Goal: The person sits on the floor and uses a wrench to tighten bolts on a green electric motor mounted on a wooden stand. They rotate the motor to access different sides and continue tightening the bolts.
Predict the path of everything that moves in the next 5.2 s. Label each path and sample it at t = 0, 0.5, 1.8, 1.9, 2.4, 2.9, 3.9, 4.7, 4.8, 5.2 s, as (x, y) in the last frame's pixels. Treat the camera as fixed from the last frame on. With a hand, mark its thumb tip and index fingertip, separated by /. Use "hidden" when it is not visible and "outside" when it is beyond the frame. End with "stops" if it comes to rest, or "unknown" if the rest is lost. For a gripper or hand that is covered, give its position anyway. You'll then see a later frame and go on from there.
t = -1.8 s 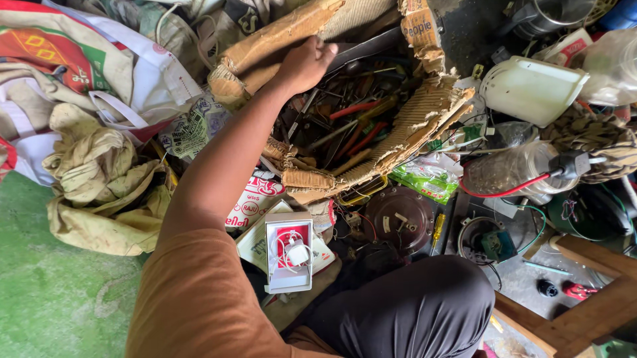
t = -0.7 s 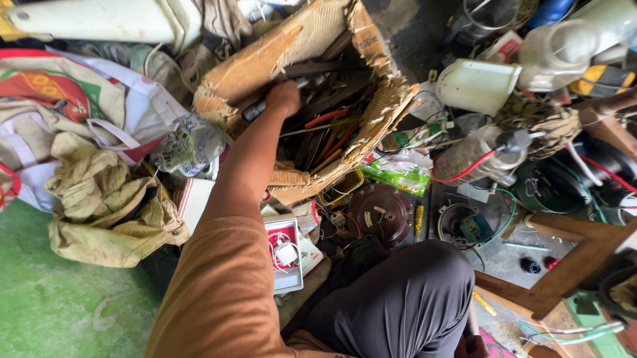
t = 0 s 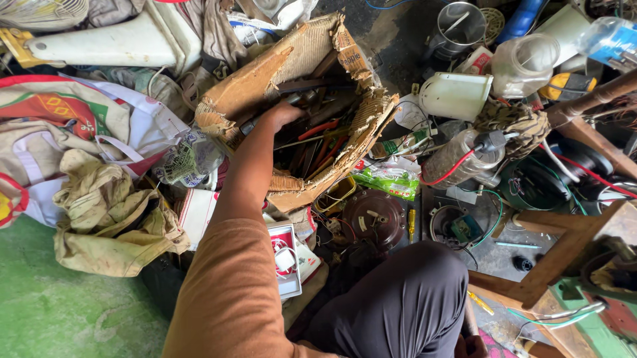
silver ring wrench: hidden hidden (269, 98) (287, 139) outside outside outside outside outside outside
left hand: (315, 113)/(303, 113) (302, 134)/(298, 116) (251, 69)/(252, 79) (263, 106)/(264, 113) outside outside outside outside outside outside
right hand: (453, 307)/(462, 328) (448, 305)/(458, 324) (444, 332)/(452, 328) (449, 353)/(454, 349) outside outside outside outside outside outside

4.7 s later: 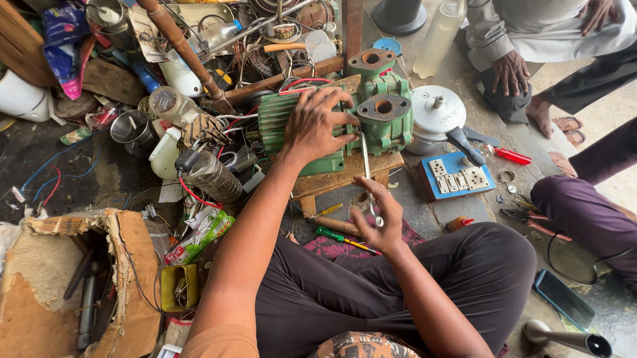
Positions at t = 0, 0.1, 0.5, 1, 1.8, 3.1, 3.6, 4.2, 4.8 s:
silver ring wrench: (367, 174) (363, 177) (372, 168) (363, 158) (365, 159) (355, 179) (367, 160) (361, 157) (371, 157)
left hand: (357, 142)/(355, 127) (354, 139)/(353, 126) (354, 134)/(348, 127) (346, 147)/(352, 129) (352, 138)/(348, 103) (352, 136)/(357, 127) (357, 144)/(354, 110) (346, 142)/(349, 125) (355, 141)/(353, 130)
right hand: (353, 208)/(363, 179) (345, 226)/(358, 183) (372, 181)/(376, 176) (361, 176)/(364, 161) (360, 172)/(366, 154) (351, 193)/(352, 156) (370, 176)/(372, 149) (359, 165)/(364, 146) (381, 167)/(379, 168)

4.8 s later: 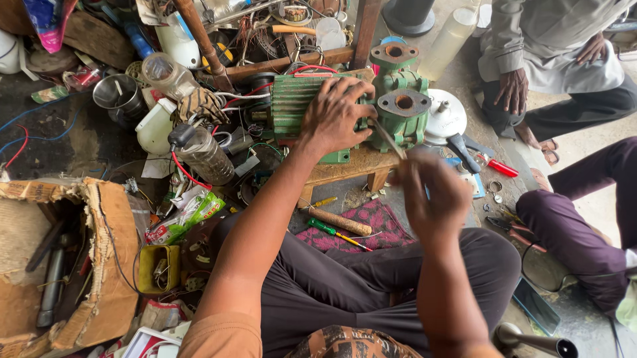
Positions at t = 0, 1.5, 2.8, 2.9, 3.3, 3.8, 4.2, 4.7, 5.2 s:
silver ring wrench: (398, 151) (382, 160) (392, 166) (387, 164) (381, 153) (375, 158) (402, 114) (385, 160) (374, 154)
right hand: (407, 162)/(404, 163) (382, 188)/(387, 161) (395, 183)/(402, 191) (389, 188)/(399, 183) (378, 179)/(382, 161) (373, 189)/(381, 173) (404, 111)/(412, 114) (386, 191)/(396, 179) (373, 178)/(377, 157)

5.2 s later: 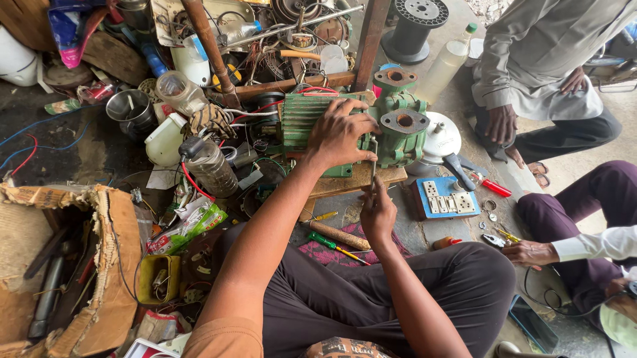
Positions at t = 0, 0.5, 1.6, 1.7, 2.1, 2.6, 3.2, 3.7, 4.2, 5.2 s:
silver ring wrench: (374, 171) (385, 178) (375, 188) (368, 193) (348, 209) (351, 206) (365, 190) (381, 171) (370, 154) (373, 164)
left hand: (373, 162)/(375, 134) (379, 175)/(368, 137) (371, 153)/(372, 139) (370, 154)/(371, 139) (372, 141)/(368, 134) (368, 141)/(365, 133) (370, 140)/(366, 132) (365, 148)/(367, 125) (365, 149)/(374, 134) (374, 148)/(371, 135)
right hand: (373, 194)/(376, 174) (385, 202)/(387, 187) (367, 210)/(384, 186) (347, 205)/(361, 182) (355, 222)/(356, 209) (349, 214)/(352, 208) (375, 238)/(364, 235) (373, 182)/(379, 175) (366, 158)/(370, 157) (398, 143)/(405, 160)

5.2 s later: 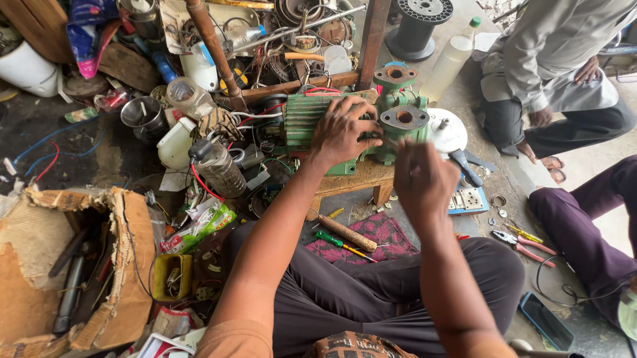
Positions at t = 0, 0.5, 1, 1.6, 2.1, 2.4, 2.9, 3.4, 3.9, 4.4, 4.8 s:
silver ring wrench: (380, 162) (381, 167) (388, 174) (394, 172) (409, 130) (398, 165) (384, 179) (382, 170) (381, 167) (390, 171) (406, 166)
left hand: (380, 147)/(376, 134) (377, 141)/(375, 131) (370, 146)/(373, 130) (380, 147)/(379, 136) (381, 146)/(374, 134) (381, 152)/(381, 138) (382, 143)/(381, 132) (377, 151)/(379, 132) (370, 152)/(372, 136) stops
right hand: (402, 141)/(409, 157) (381, 192)/(385, 175) (389, 197)/(394, 180) (400, 196)/(403, 181) (400, 128)/(407, 132) (399, 173)/(409, 173) (366, 205)/(388, 209) (379, 196)/(385, 180) (381, 188)/(384, 172) (394, 190)/(401, 175) (414, 176)/(419, 165)

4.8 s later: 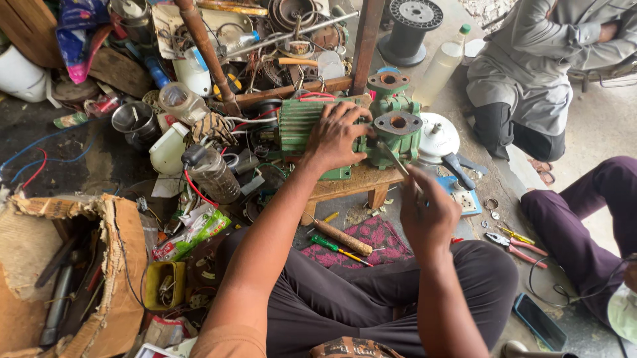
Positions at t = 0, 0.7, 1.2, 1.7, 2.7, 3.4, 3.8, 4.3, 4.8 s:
silver ring wrench: (400, 167) (374, 169) (377, 175) (388, 168) hidden (384, 183) (374, 178) (405, 147) (378, 177)
right hand: (408, 177)/(413, 166) (372, 199)/(376, 177) (378, 207)/(381, 183) (393, 177)/(401, 178) (394, 134)/(402, 140) (387, 210)/(391, 210) (375, 208)/(378, 200) (394, 144)/(398, 150) (378, 207)/(382, 194)

